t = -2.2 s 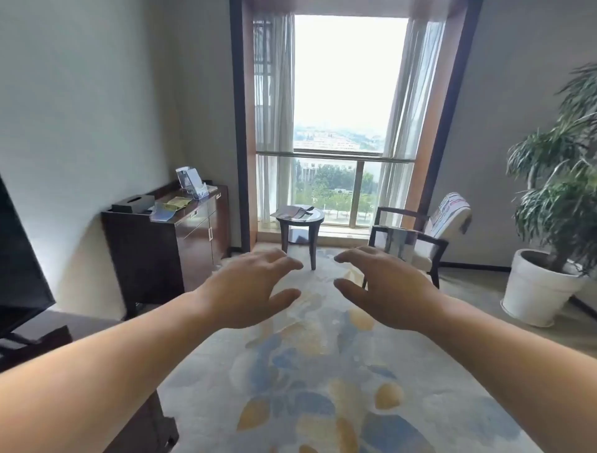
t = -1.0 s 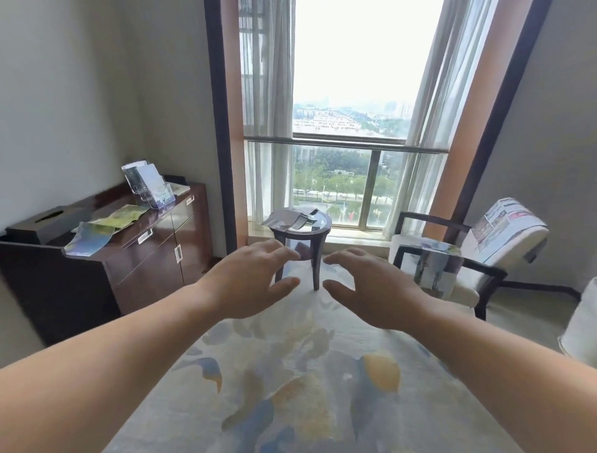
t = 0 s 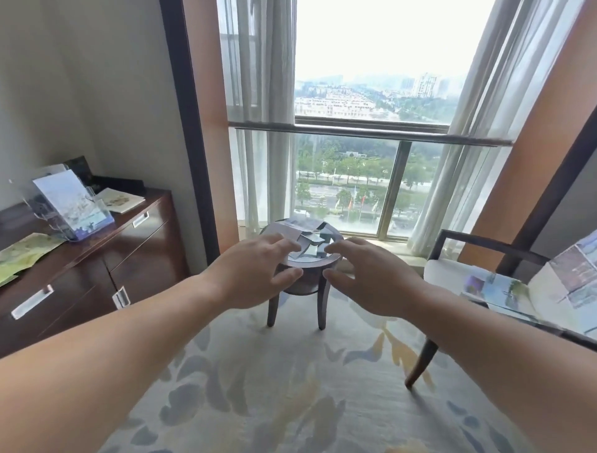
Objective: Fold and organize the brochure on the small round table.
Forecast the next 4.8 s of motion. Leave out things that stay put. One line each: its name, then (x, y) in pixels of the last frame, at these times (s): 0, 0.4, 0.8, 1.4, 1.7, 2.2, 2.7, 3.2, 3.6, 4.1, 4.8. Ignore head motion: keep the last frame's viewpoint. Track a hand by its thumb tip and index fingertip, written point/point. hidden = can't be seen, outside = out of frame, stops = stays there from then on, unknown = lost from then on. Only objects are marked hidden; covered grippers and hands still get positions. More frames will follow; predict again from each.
left hand: (301, 267)/(302, 244) (294, 206)/(295, 195) (308, 187)/(307, 181) (303, 180)/(302, 178) (300, 182)/(299, 181) (302, 195)/(299, 194) (297, 207)/(295, 207) (292, 215)/(290, 215) (291, 223)/(289, 223) (291, 226)/(291, 226) (290, 222)/(295, 221)
right hand: (324, 268)/(322, 245) (308, 207)/(310, 195) (316, 185)/(316, 179) (310, 178)/(310, 175) (306, 179)/(306, 177) (309, 190)/(308, 190) (304, 201)/(303, 202) (297, 211)/(297, 212) (292, 226)/(296, 223) (294, 232)/(297, 230) (297, 222)/(300, 223)

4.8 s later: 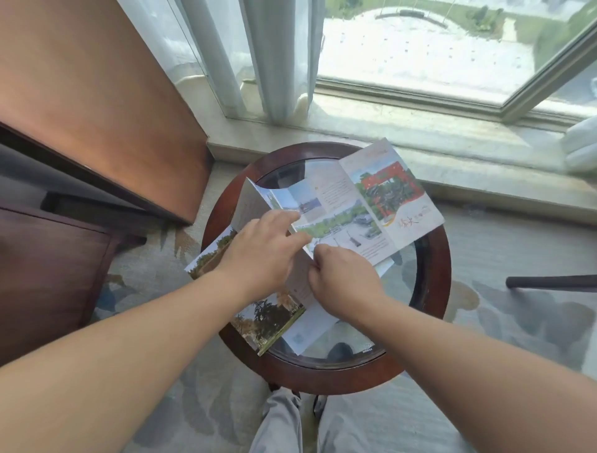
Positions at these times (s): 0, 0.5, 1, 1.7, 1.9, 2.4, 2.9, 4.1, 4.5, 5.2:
red-gate picture brochure: (322, 227) (325, 237) (330, 236) (348, 241) (382, 180) (424, 138) (459, 154) (435, 315) (404, 298) (393, 287)
left hand: (286, 255)/(303, 238) (294, 269)/(302, 270) (330, 258)/(338, 251) (361, 162)/(366, 167) (378, 115)/(388, 126) (443, 64)/(342, 19) (432, 108)/(466, 87) (397, 296)/(403, 261) (334, 287)/(363, 255) (419, 273)/(407, 235)
right hand: (311, 258)/(320, 268) (363, 232)/(407, 189) (364, 235)/(403, 198) (362, 216)/(352, 213) (419, 138)/(433, 128) (493, 105)/(473, 63) (530, 121)/(512, 95) (457, 309)/(457, 308) (433, 296)/(431, 295) (408, 304)/(421, 242)

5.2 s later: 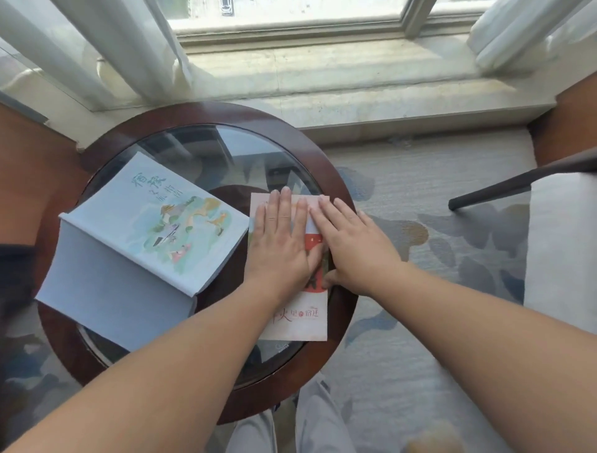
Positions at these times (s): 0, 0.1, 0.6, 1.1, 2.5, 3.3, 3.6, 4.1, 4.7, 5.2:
red-gate picture brochure: (289, 266) (289, 266) (286, 262) (288, 268) (271, 269) (271, 269) (271, 269) (271, 269) (271, 272) (250, 269)
pale blue illustrated booklet: (138, 252) (138, 252) (138, 252) (138, 252) (78, 261) (133, 269) (141, 265) (143, 264) (118, 273) (79, 293)
left hand: (319, 238)/(299, 196) (322, 258)/(300, 217) (315, 317)/(297, 268) (303, 259)/(283, 216) (122, 247)/(83, 227) (160, 248)/(127, 206) (178, 217)/(149, 181) (194, 288)/(150, 242) (186, 316)/(154, 256) (205, 289)/(189, 236)
right hand: (319, 277)/(313, 199) (320, 277)/(315, 200) (309, 292)/(303, 210) (310, 304)/(299, 224) (146, 286)/(154, 292) (183, 271)/(168, 216) (185, 273)/(162, 187) (182, 272)/(159, 187) (253, 304)/(268, 221) (237, 289)/(254, 222)

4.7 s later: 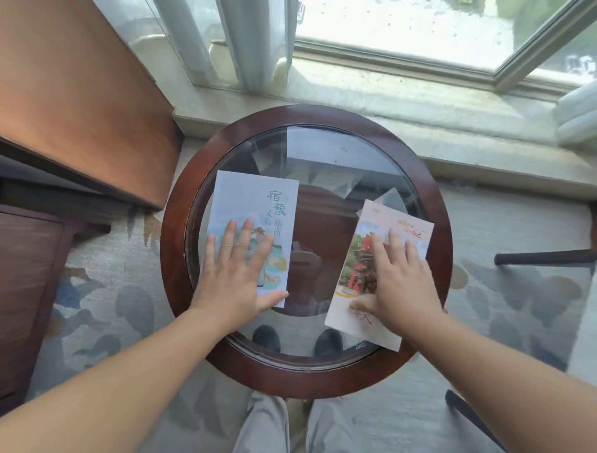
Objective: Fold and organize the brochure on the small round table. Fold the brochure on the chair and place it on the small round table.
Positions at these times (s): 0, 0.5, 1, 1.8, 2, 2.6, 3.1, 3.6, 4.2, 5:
red-gate picture brochure: (380, 274) (367, 266) (367, 311) stops
left hand: (285, 291)/(268, 231) (320, 272)/(317, 222) (554, 308)/(565, 248) unknown
right hand: (344, 298)/(377, 228) (345, 280)/(372, 225) outside unknown

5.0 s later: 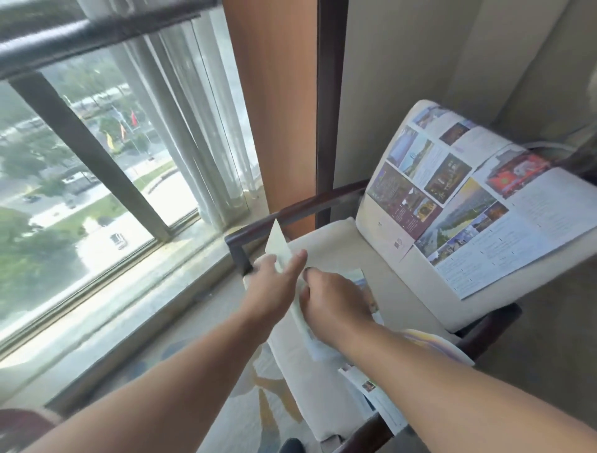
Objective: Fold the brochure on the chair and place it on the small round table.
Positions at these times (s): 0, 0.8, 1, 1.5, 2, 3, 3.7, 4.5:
pale green landscape brochure: (303, 290) (315, 266) (321, 266) (307, 274) (263, 267) (85, 351) outside outside
left hand: (301, 248)/(296, 263) (286, 264)/(297, 246) (290, 255)/(300, 240) (283, 274)/(289, 255) (220, 278)/(229, 254) outside/(33, 307) outside outside
right hand: (305, 280)/(300, 277) (336, 272)/(338, 266) (335, 268)/(326, 266) (336, 273)/(327, 259) (275, 268)/(279, 246) (80, 285)/(63, 285) outside outside

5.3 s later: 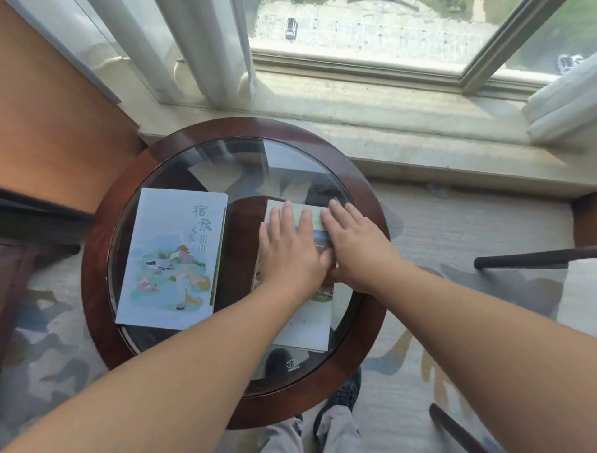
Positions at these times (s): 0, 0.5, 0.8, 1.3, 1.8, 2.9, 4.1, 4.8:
left hand: (328, 242)/(303, 203) (324, 322)/(296, 273) (327, 327)/(296, 272) (369, 304)/(362, 247) outside outside unknown
right hand: (324, 265)/(325, 204) (329, 263)/(328, 200) (324, 297)/(330, 215) (393, 315)/(407, 268) outside outside unknown

